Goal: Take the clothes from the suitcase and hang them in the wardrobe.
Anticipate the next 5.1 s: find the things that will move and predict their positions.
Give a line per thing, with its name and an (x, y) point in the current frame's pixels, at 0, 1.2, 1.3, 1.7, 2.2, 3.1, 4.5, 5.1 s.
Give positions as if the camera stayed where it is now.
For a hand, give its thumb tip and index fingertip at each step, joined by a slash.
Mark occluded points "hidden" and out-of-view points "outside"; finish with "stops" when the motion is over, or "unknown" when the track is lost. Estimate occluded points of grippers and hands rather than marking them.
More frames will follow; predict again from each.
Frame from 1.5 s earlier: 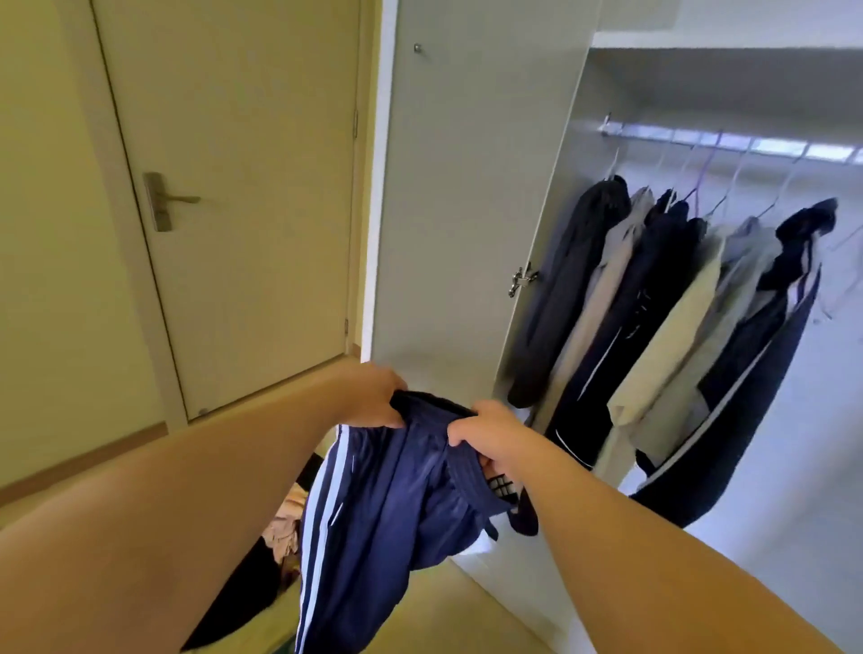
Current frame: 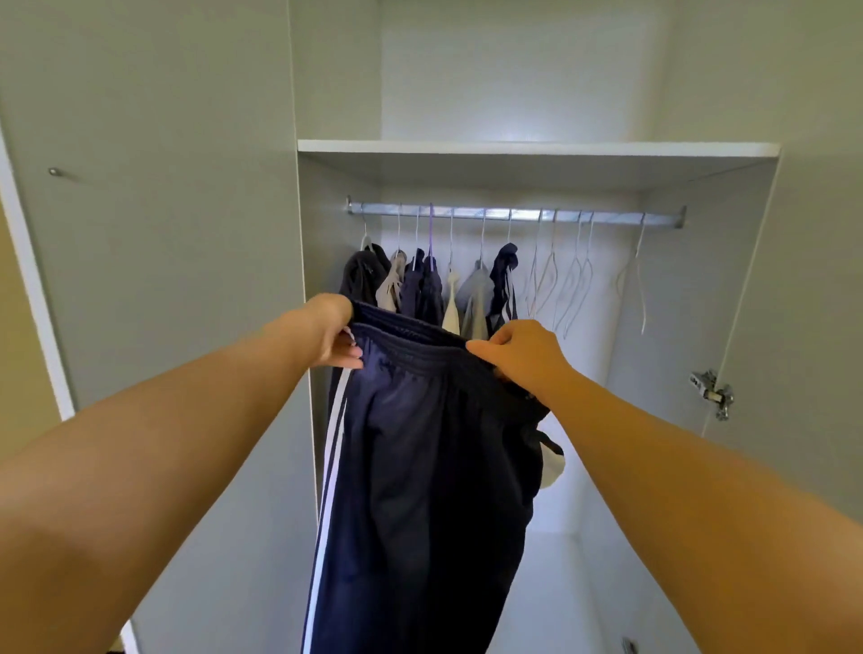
navy track pants with white stripes: (429, 492) (465, 350) (467, 350) (479, 352) (480, 362) (541, 535) (485, 491) (368, 569)
white wire hanger: (531, 286) (531, 286) (531, 286) (545, 285) (537, 273) (540, 374) (541, 384) (488, 465)
left hand: (345, 323)/(358, 329) (466, 270)/(469, 281) (471, 272)/(473, 283) (486, 276)/(485, 285) (483, 277)/(480, 282) (534, 384)/(537, 399) (479, 332)/(478, 336) (356, 407)/(349, 412)
right hand: (468, 341)/(492, 361) (534, 303)/(535, 284) (541, 298)/(542, 285) (549, 281)/(550, 294) (544, 270)/(532, 280) (591, 416)/(618, 449) (564, 342)/(554, 378) (515, 424)/(513, 439)

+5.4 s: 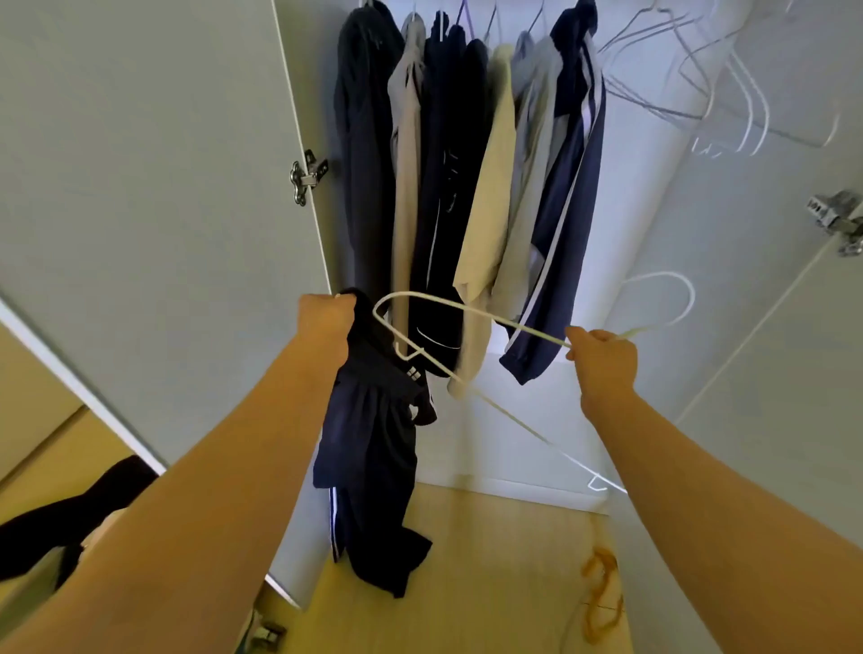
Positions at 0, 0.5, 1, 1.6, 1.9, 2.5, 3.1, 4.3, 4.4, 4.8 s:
navy track pants with white stripes: (375, 445) (350, 471) (370, 474) (395, 490) (398, 480) (393, 488) (408, 501) (421, 487) (428, 477) (501, 465)
white wire hanger: (526, 371) (453, 406) (476, 415) (468, 431) (473, 385) (481, 356) (456, 395) (452, 401) (458, 393) (528, 365)
left hand: (352, 300)/(343, 307) (348, 349)/(336, 343) (366, 366)/(373, 361) (413, 416)/(413, 399) (420, 381)/(423, 374) (418, 351)/(405, 362) (396, 367)/(361, 384) (385, 373)/(366, 401) (383, 356)/(367, 387) (448, 354)/(446, 316)
right hand: (573, 336)/(575, 350) (506, 351)/(507, 391) (521, 347)/(517, 385) (499, 375)/(504, 416) (498, 375)/(510, 377) (432, 471)/(432, 454) (500, 505)/(502, 497) (509, 429)/(510, 426) (502, 420)/(516, 434) (568, 401)/(586, 414)

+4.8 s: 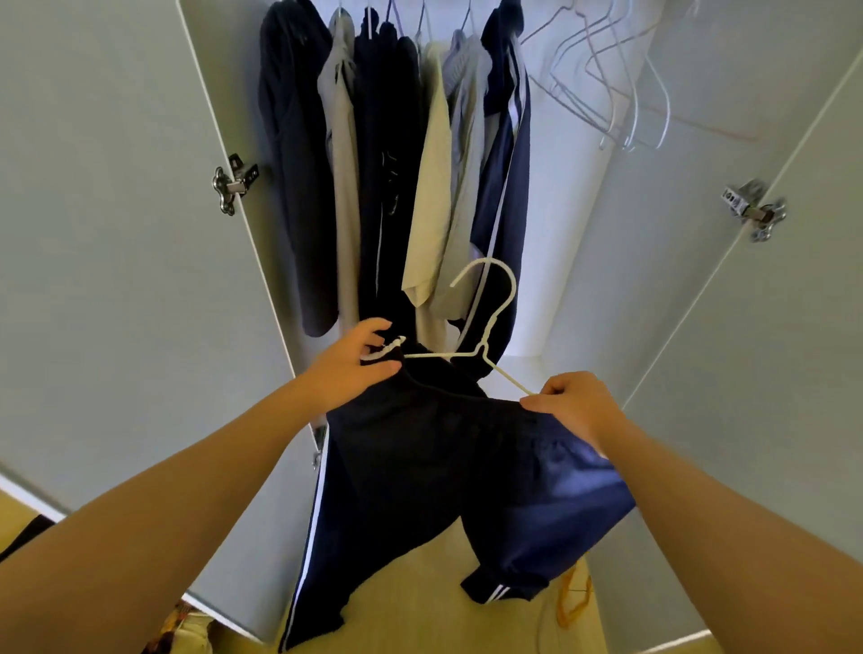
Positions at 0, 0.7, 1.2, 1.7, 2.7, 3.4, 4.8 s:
navy track pants with white stripes: (458, 472) (646, 435) (601, 281) (542, 139) (516, 184) (531, 239) (531, 239)
white wire hanger: (475, 371) (688, 288) (607, 129) outside (533, 15) (573, 24) hidden
left hand: (398, 363)/(394, 322) (554, 298)/(553, 301) (526, 130)/(549, 138) (523, 51)/(520, 55) (514, 62)/(510, 48) (470, 335)/(465, 332) outside
right hand: (521, 399)/(539, 411) (674, 346)/(684, 345) (602, 187)/(605, 184) outside (538, 60)/(558, 45) (499, 337)/(502, 344) outside

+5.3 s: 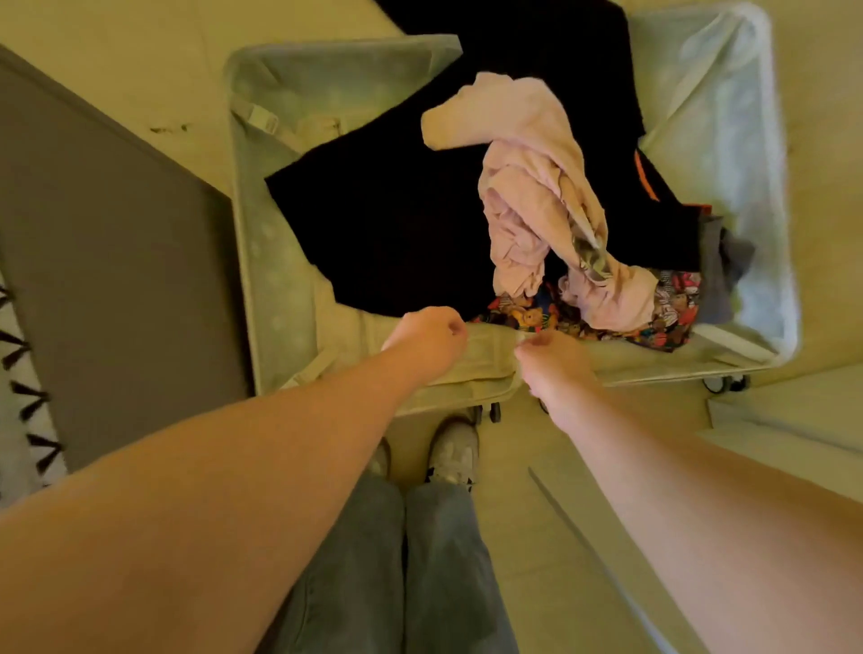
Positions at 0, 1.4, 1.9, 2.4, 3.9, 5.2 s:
pink printed T-shirt: (542, 202) (426, 422) hidden hidden hidden hidden
left hand: (457, 323)/(466, 333) (435, 318)/(448, 320) unknown
right hand: (528, 344)/(515, 348) (478, 310)/(461, 313) unknown

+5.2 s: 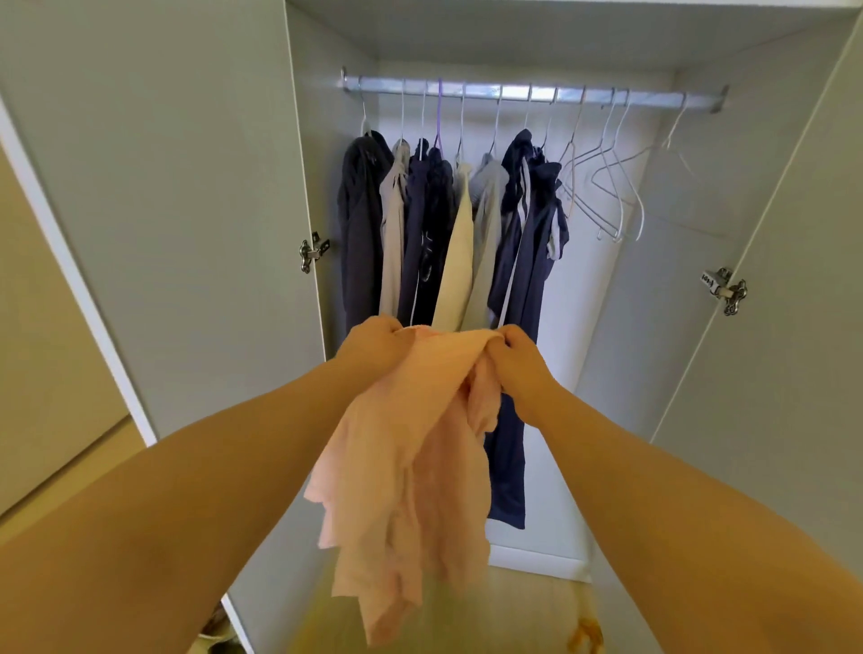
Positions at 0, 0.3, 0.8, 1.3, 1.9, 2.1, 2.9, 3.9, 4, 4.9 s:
pink printed T-shirt: (411, 458) (433, 477) (427, 444) (440, 470) (433, 454) (419, 451) (436, 452) (476, 437) (479, 421) hidden
left hand: (412, 327)/(411, 345) (459, 370)/(457, 367) (390, 309)/(400, 315) (467, 379)/(465, 369) (462, 303)/(465, 316) (475, 372)/(469, 343) (436, 342)/(430, 333) (474, 299)/(469, 300) (480, 288)/(473, 288) unknown
right hand: (493, 338)/(482, 346) (452, 320)/(445, 323) (441, 384)/(462, 387) (491, 344)/(488, 343) (448, 342)/(452, 339) (489, 313)/(489, 325) (463, 363)/(465, 376) (540, 350)/(540, 355) (547, 341)/(546, 345) (585, 191)/(599, 183)

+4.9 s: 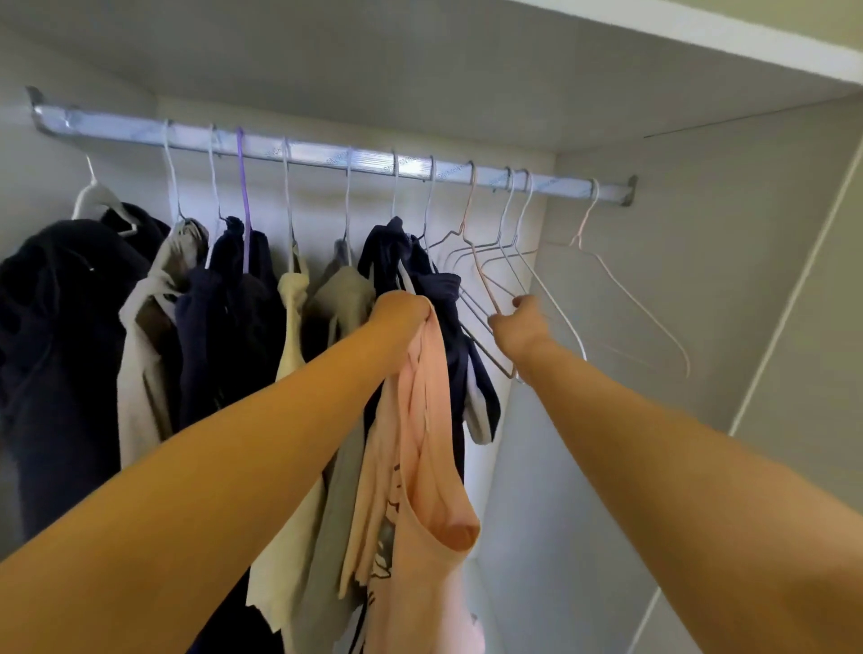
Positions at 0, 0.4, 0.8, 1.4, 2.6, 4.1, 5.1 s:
peach wire hanger: (475, 290) (470, 258) (534, 380) outside outside hidden outside
right hand: (497, 318)/(511, 300) (492, 287)/(486, 288) (552, 392)/(533, 404) outside outside outside outside

